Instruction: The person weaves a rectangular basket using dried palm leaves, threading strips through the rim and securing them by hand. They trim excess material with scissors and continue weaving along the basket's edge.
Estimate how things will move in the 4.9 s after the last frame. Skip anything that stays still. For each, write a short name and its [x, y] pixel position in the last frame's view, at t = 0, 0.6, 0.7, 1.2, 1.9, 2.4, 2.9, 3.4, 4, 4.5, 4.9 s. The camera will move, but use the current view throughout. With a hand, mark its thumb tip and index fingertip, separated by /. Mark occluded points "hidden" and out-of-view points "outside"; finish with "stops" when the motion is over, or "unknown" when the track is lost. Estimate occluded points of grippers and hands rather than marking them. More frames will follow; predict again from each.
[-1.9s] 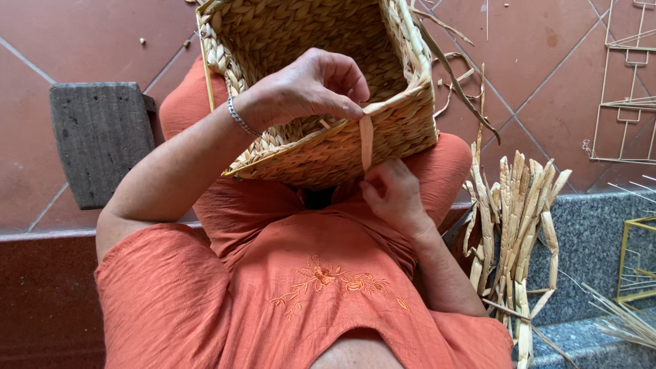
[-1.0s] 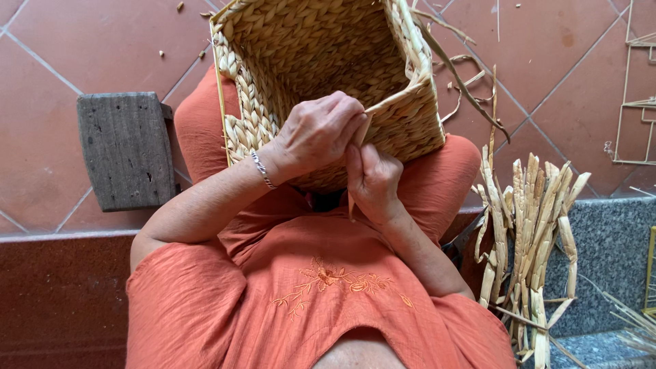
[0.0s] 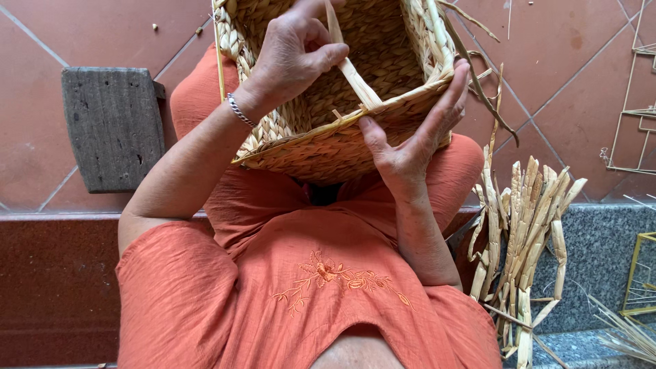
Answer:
rectangular woven basket: [333, 77] [337, 75] [335, 76] [337, 78] [340, 77] [326, 76] [346, 71] [354, 75] [340, 73] [351, 67] [357, 62]
flat dried palm leaf strip: [344, 62] [349, 71] [352, 76] [362, 81] [371, 99] [358, 123] [370, 163] [377, 166] [349, 156] [355, 54] [365, 63]
left hand: [346, 46]/[342, 14] [347, 85]/[359, 74] [354, 98]/[367, 79] [365, 110]/[374, 84] [373, 110]/[388, 95] [363, 103]/[369, 104] [377, 120]/[381, 106] [367, 126]/[370, 109] [365, 117]/[368, 106] [352, 40]/outside [354, 59]/[357, 37]
right hand: [367, 118]/[465, 80] [366, 118]/[471, 89] [365, 120]/[468, 90] [371, 121]/[471, 94] [365, 133]/[375, 141] [356, 171]/[360, 172] [393, 141]/[385, 130] [380, 146]/[377, 162] [364, 146]/[365, 145] [359, 125]/[387, 93] [360, 122]/[383, 96]

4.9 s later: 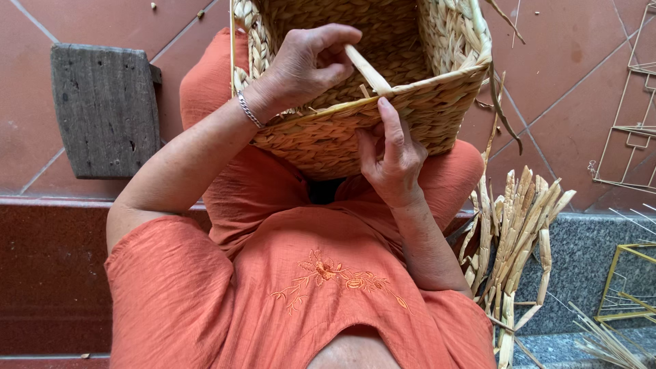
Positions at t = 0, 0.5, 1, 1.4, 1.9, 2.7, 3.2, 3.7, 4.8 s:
flat dried palm leaf strip: [366, 68] [366, 72] [376, 85] [376, 84] [373, 93] [363, 117] [363, 116] [353, 45] [371, 69]
left hand: [355, 63]/[359, 41] [362, 70]/[377, 62] [378, 100]/[394, 76] [370, 97]/[403, 74] [365, 95]/[385, 81] [363, 95]/[361, 77] [368, 92]/[370, 79] [371, 54]/[372, 24] [367, 78]/[371, 64]
right hand: [359, 128]/[385, 104] [360, 133]/[379, 109] [367, 129]/[385, 111] [372, 115]/[388, 110] [378, 120]/[382, 125] [365, 130]/[359, 133] [347, 133]/[352, 149] [390, 96]/[410, 76] [378, 112]/[371, 97]

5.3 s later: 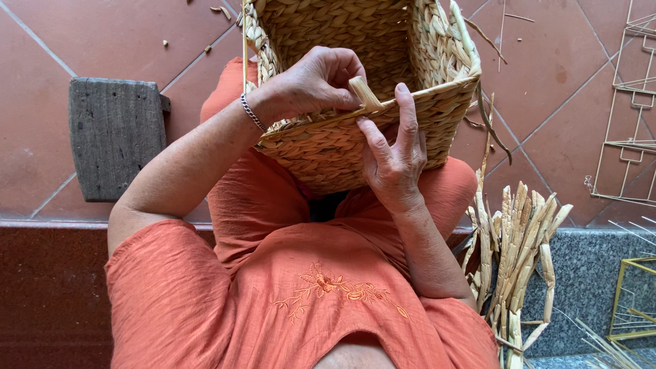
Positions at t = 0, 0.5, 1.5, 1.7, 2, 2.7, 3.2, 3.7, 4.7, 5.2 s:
flat dried palm leaf strip: [363, 92] [365, 92] [359, 125] [354, 128] [350, 132] [349, 78] [356, 95] [360, 99] [357, 100] [355, 126]
left hand: [361, 103]/[362, 88] [360, 104]/[377, 87] [353, 120]/[360, 101] [352, 117]/[352, 106] [353, 119]/[355, 104] [352, 78]/[356, 54] [350, 81]/[350, 76] [358, 100]/[365, 94] [352, 114]/[380, 84] [352, 122]/[363, 103]
right hand: [368, 128]/[363, 117] [365, 125]/[378, 119] [358, 146]/[354, 150] [344, 144]/[346, 158] [336, 149]/[345, 163] [363, 125]/[363, 114] [365, 126]/[357, 115] [365, 127]/[364, 113] [362, 118]/[365, 115] [354, 146]/[356, 145]

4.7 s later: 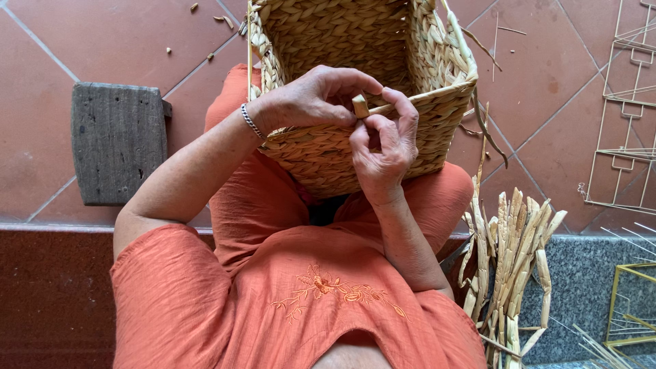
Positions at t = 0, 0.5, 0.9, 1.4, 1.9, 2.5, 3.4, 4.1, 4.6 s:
rectangular woven basket: [361, 86] [362, 89] [356, 93] [345, 88] [354, 87] [356, 86] [358, 86] [374, 93] [343, 88]
flat dried palm leaf strip: [360, 106] [357, 131] [354, 143] hidden hidden hidden [341, 139] [294, 134] [268, 132]
left hand: [355, 119]/[382, 90] [354, 126]/[365, 108] [364, 122]/[356, 116] [355, 111]/[344, 113] [361, 111]/[346, 111] [363, 113]/[349, 111] [355, 114]/[344, 115] [314, 109]/[306, 108] [414, 156]/[410, 97]
right hand: [364, 123]/[367, 120] [356, 150]/[359, 149] [349, 158]/[352, 156] [415, 187]/[426, 177] [342, 160]/[348, 148] [378, 165]/[385, 147] [442, 215]/[449, 190] [450, 93]/[445, 92] [420, 94]/[409, 91]

